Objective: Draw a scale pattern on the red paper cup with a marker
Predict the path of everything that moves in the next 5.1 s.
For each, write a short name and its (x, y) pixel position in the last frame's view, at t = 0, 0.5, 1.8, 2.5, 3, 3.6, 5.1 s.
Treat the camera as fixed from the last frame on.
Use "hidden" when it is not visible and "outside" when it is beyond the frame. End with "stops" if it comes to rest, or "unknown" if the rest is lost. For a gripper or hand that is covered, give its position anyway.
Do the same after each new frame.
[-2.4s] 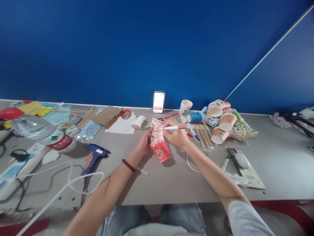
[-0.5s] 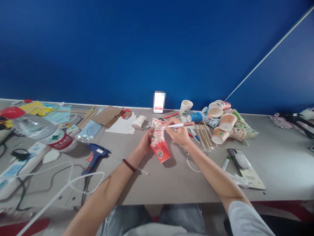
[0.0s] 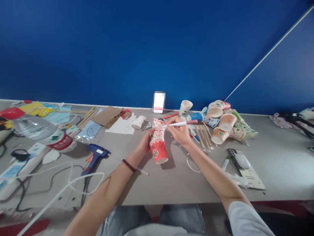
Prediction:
white marker with red cap: (180, 124) (179, 124) (175, 127) (175, 126) (176, 126) (174, 127) (179, 124)

